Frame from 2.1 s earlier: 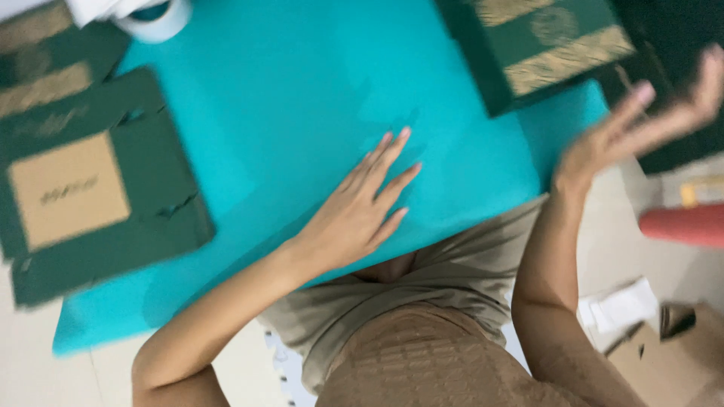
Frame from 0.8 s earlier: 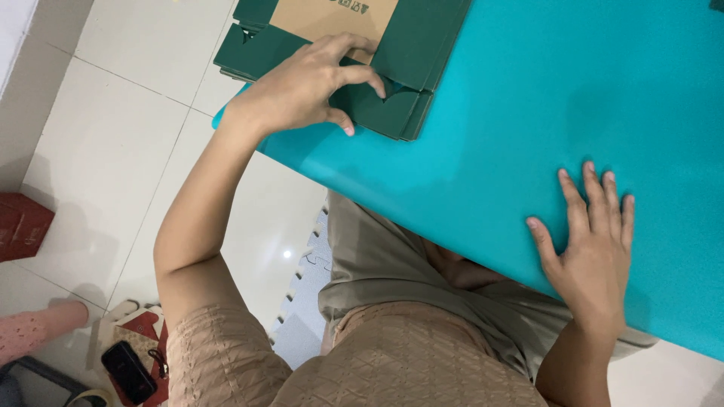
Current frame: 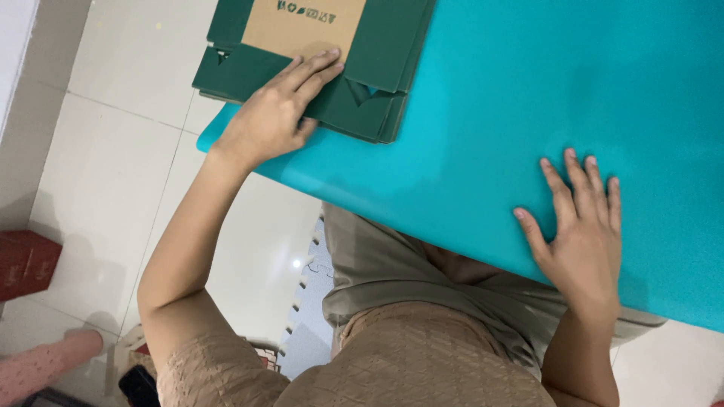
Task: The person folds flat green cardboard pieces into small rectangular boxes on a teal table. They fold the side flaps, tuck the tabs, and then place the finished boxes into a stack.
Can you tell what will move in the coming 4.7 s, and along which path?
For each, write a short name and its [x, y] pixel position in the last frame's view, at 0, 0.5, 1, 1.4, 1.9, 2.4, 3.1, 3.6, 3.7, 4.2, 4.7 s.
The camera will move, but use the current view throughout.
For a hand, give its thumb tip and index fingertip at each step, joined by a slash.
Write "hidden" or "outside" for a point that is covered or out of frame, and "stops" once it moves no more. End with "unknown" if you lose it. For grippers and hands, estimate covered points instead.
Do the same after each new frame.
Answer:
green and brown cardboard box blank: [308, 23] [305, 16] [198, 4] [405, 55] [545, 127] [538, 131] [523, 180] [523, 182] [524, 184] [529, 183] [531, 181]
left hand: [306, 120]/[340, 64] [263, 44]/[311, 23] outside [372, 137]/[338, 110] [499, 334]/[515, 315] [448, 218]/[478, 192] [462, 191]/[468, 180] [472, 199]/[483, 179] [472, 201]/[487, 180] [486, 275]/[497, 224] [499, 276]/[511, 220]
right hand: [519, 211]/[545, 162] [520, 213]/[548, 162] [522, 213]/[550, 163] [583, 233]/[636, 171] [650, 207]/[653, 169] [516, 248]/[513, 210] [558, 234]/[557, 205] [557, 236]/[558, 200] [556, 234]/[562, 199] [519, 292]/[529, 241] [504, 272]/[506, 233]

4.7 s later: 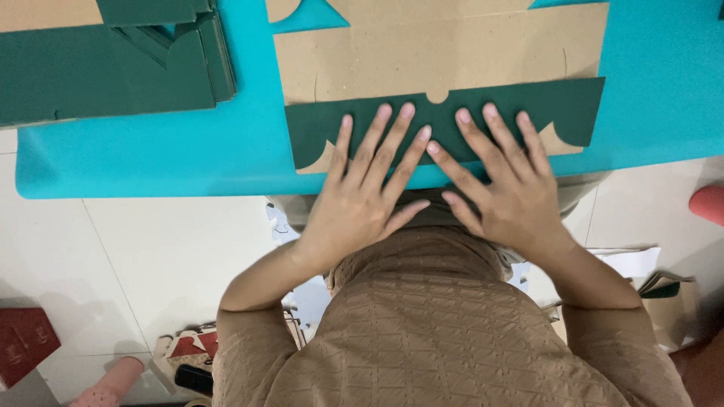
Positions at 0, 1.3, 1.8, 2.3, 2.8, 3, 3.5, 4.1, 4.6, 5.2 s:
green and brown cardboard box blank: [439, 62] outside outside outside outside outside outside outside outside outside
left hand: [437, 199]/[429, 130] outside outside [427, 76]/outside outside [454, 6]/outside [449, 9]/outside [460, 28]/outside [476, 34]/outside [469, 24]/outside
right hand: [440, 195]/[429, 146] outside outside [450, 46]/outside [458, 41]/outside [420, 80]/[472, 0] [449, 77]/[466, 12] outside outside outside

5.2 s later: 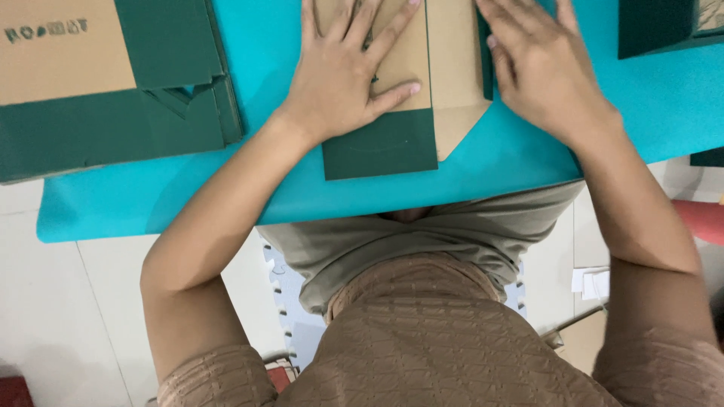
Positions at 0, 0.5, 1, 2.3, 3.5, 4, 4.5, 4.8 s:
green and brown cardboard box blank: [402, 57] [397, 59] [398, 61] [388, 54] [389, 63] [385, 62] [380, 59] [384, 53]
left hand: [424, 83]/[416, 5] [420, 82]/[412, 4] [420, 83]/[413, 4] [259, 78]/[288, 96] [461, 160]/[430, 104] [502, 171]/[465, 106] [492, 159]/[455, 97] [422, 197]/[410, 109]
right hand: [497, 44]/outside [472, 69]/[471, 16] [478, 89]/[469, 43] [536, 68]/[515, 48] [488, 81]/[510, 42] [512, 124]/[510, 93] [518, 125]/[505, 89] [517, 124]/[511, 89]

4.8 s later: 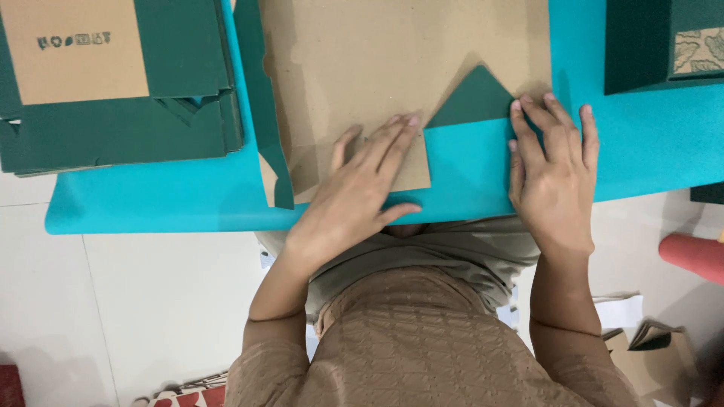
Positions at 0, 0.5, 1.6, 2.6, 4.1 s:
green and brown cardboard box blank: [396, 68] [396, 64] [391, 61] [372, 68] [384, 61]
left hand: [426, 204]/[418, 120] [391, 113]/[369, 79] [397, 185]/[374, 125] [276, 120]/[280, 97] [354, 162]/[321, 109]
right hand: [518, 139]/[514, 107] [466, 153]/[429, 129] [442, 164]/[421, 120] [443, 167]/[429, 128] [550, 90]/[547, 54]

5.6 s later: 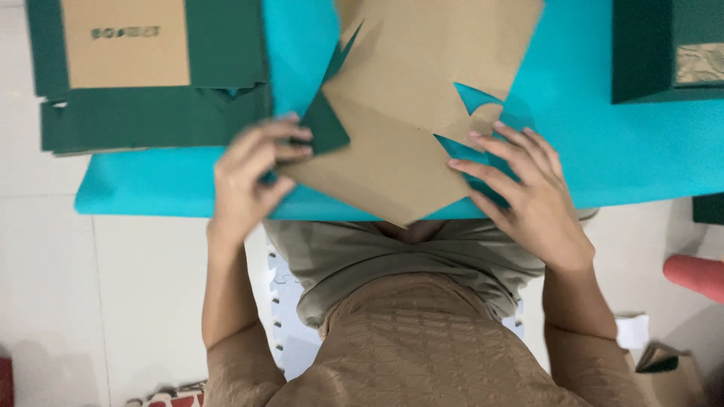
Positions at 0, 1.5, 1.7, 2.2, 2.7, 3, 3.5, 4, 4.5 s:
green and brown cardboard box blank: [419, 79] [387, 62] [390, 62] [399, 68] [396, 66] [391, 66] [391, 67] [389, 67] [386, 71]
left hand: [297, 167]/[311, 153] [296, 151]/[279, 130] [351, 175]/[288, 136] [362, 165]/[328, 124] [363, 196]/[354, 151] [381, 176]/[359, 125] [416, 174]/[392, 121] [408, 182]/[402, 143] [433, 167]/[418, 114]
right hand: [468, 189]/[454, 164] [350, 132]/[340, 105] [417, 150]/[412, 104] [451, 168]/[450, 118] [445, 164]/[448, 117] [444, 164]/[446, 118] [442, 166]/[444, 119] [535, 117]/[524, 92] [538, 133]/[525, 109]

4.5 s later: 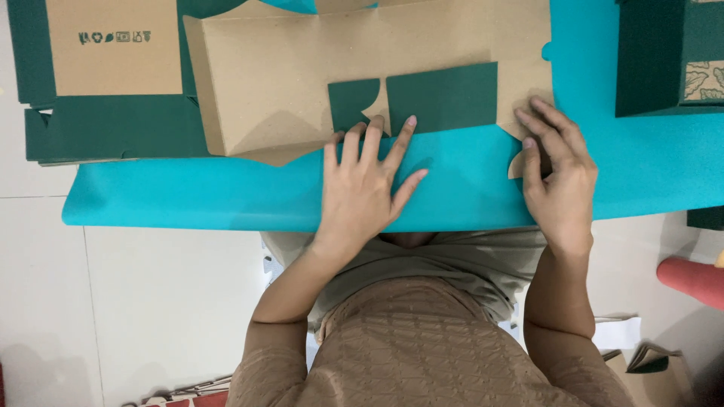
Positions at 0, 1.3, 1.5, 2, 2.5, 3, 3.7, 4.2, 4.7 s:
left hand: [427, 172]/[412, 118] [485, 197]/[478, 145] [493, 200]/[503, 153] [495, 199]/[492, 133] [426, 144]/[425, 112] [413, 128]/[428, 124] [436, 131]/[445, 130] [435, 134]/[442, 122] [343, 148]/[350, 140]
right hand: [533, 138]/[520, 112] [509, 198]/[531, 140] [545, 130]/[551, 105] [537, 121]/[578, 84] [555, 151]/[550, 147] [565, 146]/[562, 144] [516, 131]/[503, 123] [500, 139]/[495, 117] [489, 150]/[489, 149]

